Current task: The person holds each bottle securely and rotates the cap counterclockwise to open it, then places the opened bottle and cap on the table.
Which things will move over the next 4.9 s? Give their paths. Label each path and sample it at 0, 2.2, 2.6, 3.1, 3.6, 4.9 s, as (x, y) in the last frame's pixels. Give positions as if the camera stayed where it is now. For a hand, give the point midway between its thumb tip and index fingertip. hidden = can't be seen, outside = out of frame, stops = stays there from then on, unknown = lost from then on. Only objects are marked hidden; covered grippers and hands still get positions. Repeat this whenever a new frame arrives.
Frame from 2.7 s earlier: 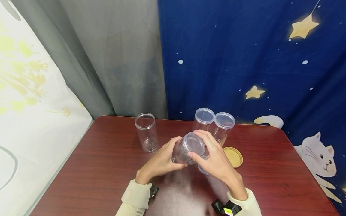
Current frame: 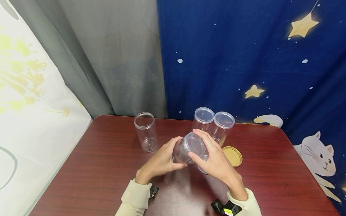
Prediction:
tall clear plastic jar: (183, 150) (183, 150) (183, 150) (184, 151) (184, 150) (175, 136)

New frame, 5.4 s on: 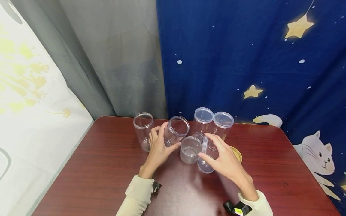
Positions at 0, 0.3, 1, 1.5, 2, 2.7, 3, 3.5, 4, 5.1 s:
tall clear plastic jar: (175, 134) (172, 133) (169, 134) (169, 134) stops
clear plastic screw lid: (205, 146) (209, 148) (215, 154) (222, 159) (223, 166) (225, 170) stops
left hand: (172, 134) (168, 132) (165, 132) (164, 132) (163, 134) (165, 129) (169, 128) (190, 132) (196, 130) (197, 124)
right hand: (199, 145) (203, 146) (210, 153) (218, 159) (219, 165) (221, 170) (220, 171) (221, 170) (221, 172) (221, 174)

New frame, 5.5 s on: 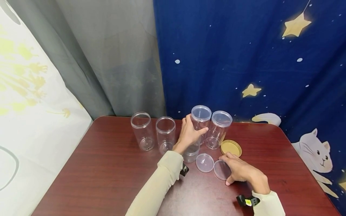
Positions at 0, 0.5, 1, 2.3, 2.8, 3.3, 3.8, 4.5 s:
clear plastic jar with lid: (199, 124) (199, 116) (201, 125) (194, 147) (195, 147) (195, 147) (195, 148) (195, 151)
left hand: (196, 121) (197, 114) (198, 124) (191, 149) (191, 150) (191, 150) (193, 151) (194, 155)
right hand: (220, 173) (219, 172) (219, 171) (213, 144) (201, 142) (197, 143) (195, 145) (196, 151)

